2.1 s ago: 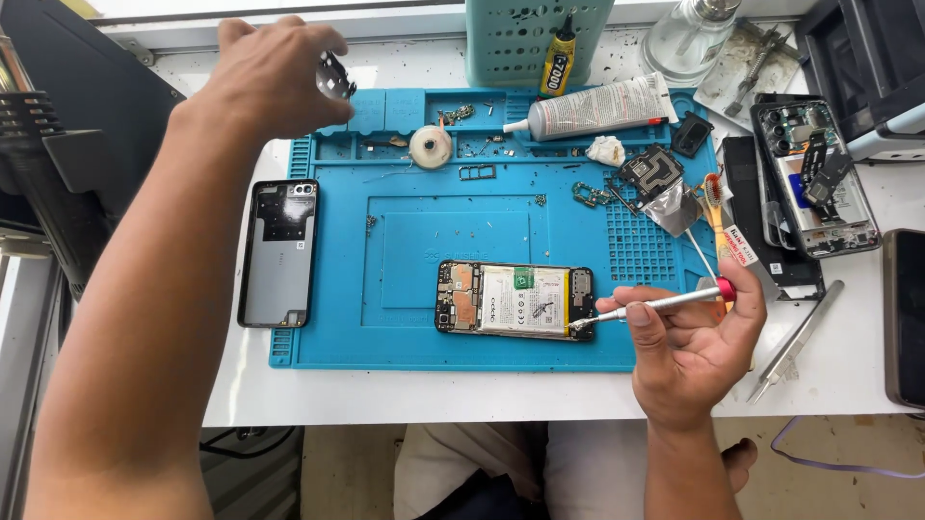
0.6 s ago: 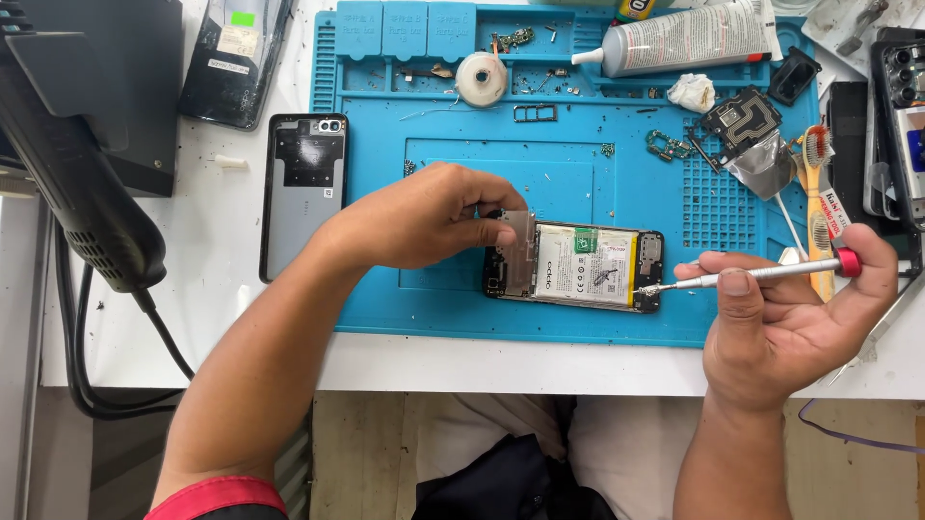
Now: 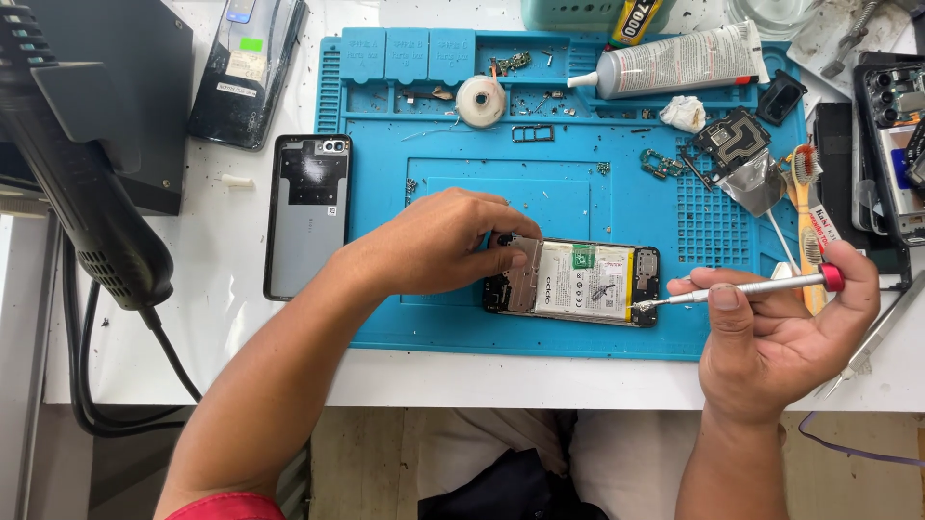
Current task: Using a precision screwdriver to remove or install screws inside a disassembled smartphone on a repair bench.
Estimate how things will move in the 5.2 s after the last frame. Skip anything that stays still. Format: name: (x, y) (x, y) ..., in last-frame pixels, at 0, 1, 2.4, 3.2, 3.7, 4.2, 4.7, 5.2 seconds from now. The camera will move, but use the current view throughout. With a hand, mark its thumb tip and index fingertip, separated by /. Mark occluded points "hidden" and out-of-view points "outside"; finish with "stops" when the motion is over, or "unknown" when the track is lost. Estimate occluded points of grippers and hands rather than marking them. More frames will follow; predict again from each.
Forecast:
left hand: (523, 258)/(541, 240) (516, 310)/(523, 240) (514, 307)/(520, 240) (513, 303)/(520, 236) (524, 297)/(522, 241) (534, 273)/(517, 235) (520, 241)/(516, 240) (513, 332)/(517, 250)

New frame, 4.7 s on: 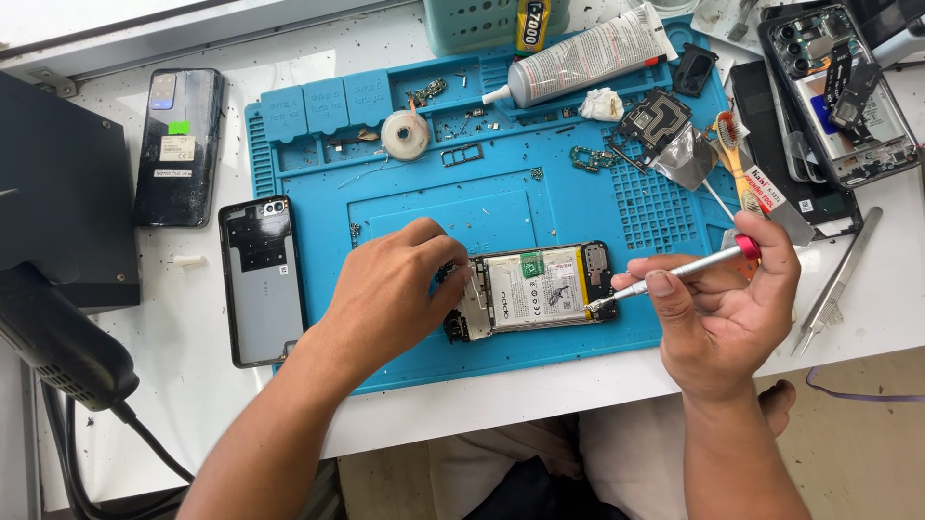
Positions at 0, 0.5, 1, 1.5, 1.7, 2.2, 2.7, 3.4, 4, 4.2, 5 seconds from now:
left hand: (463, 265)/(462, 264) (477, 354)/(465, 273) (468, 355)/(474, 264) (468, 352)/(475, 268) (467, 354)/(476, 260) (465, 346)/(472, 253) (469, 338)/(471, 265) (471, 330)/(468, 262) stops

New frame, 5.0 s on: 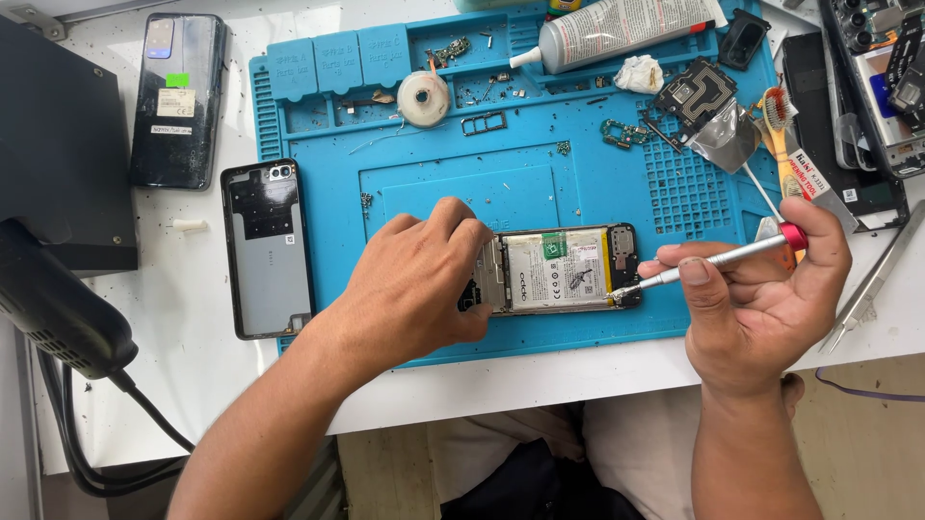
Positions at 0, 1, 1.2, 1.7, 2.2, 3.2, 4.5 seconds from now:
silver precision screwdriver with red cap: (711, 263) (709, 264) (711, 265) (709, 265) (711, 260) (706, 261) (652, 245)
left hand: (483, 310)/(478, 243) (469, 298)/(489, 244) (468, 297)/(489, 241) (471, 302)/(475, 246) (473, 294)/(478, 248) (478, 252)/(452, 257) (468, 211)/(461, 211)
right hand: (692, 257)/(778, 209) (691, 256)/(777, 210) (692, 256)/(775, 212) (694, 258)/(779, 211) (695, 260)/(773, 206) (691, 263)/(767, 203) (627, 249)/(703, 180)

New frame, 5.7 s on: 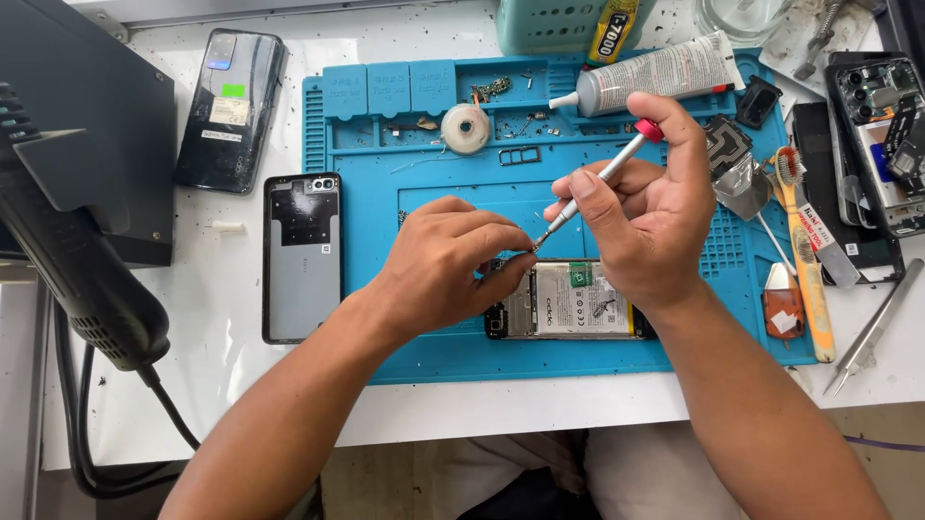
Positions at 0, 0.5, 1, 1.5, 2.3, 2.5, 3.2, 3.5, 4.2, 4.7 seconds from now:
silver precision screwdriver with red cap: (598, 182) (597, 186) (603, 189) (630, 182) (622, 189) (617, 189) (578, 208) (570, 210) (566, 207) (552, 216)
left hand: (535, 259)/(528, 248) (532, 258)/(523, 255) (520, 242)/(531, 242) (521, 234)/(530, 252) (524, 240)/(533, 257) (525, 240)/(531, 253) (515, 256)/(513, 251) (510, 285)/(499, 266) (513, 284)/(494, 268) (510, 288)/(484, 280)
right hand: (577, 175)/(626, 108) (580, 175)/(625, 110) (587, 175)/(639, 109) (615, 169)/(691, 108) (599, 185)/(673, 120) (595, 188)/(667, 121) (553, 208)/(594, 140) (542, 211)/(582, 148) (540, 215)/(571, 150) (542, 239)/(541, 173)

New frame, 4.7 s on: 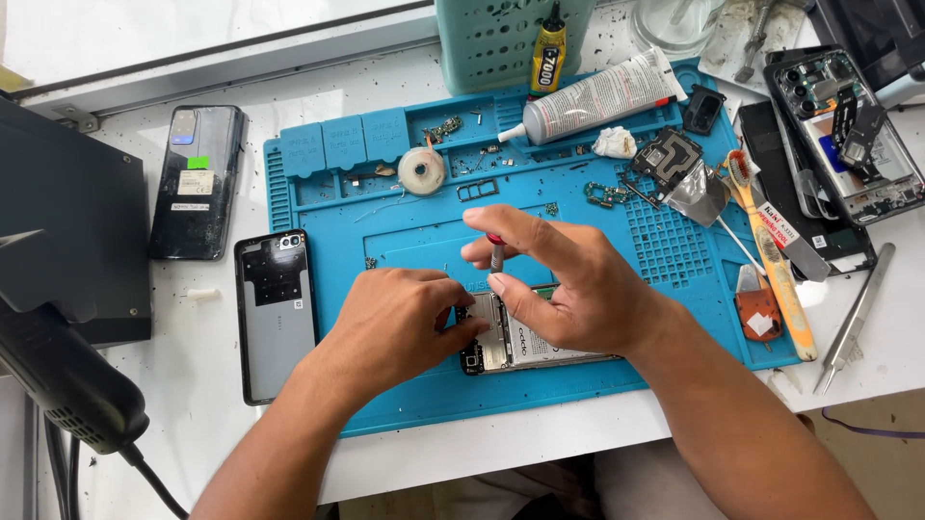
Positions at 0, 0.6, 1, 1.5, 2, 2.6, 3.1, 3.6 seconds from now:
left hand: (480, 324)/(456, 318) (490, 342)/(455, 322) (493, 333)/(460, 317) (476, 318)/(455, 322) (467, 322)/(460, 328) (472, 313)/(449, 333) stops
right hand: (494, 279)/(477, 219) (500, 268)/(483, 218) (487, 270)/(487, 214) (487, 276)/(475, 211) (490, 268)/(474, 198) (491, 272)/(468, 211) (470, 284)/(475, 218) (477, 281)/(468, 221)

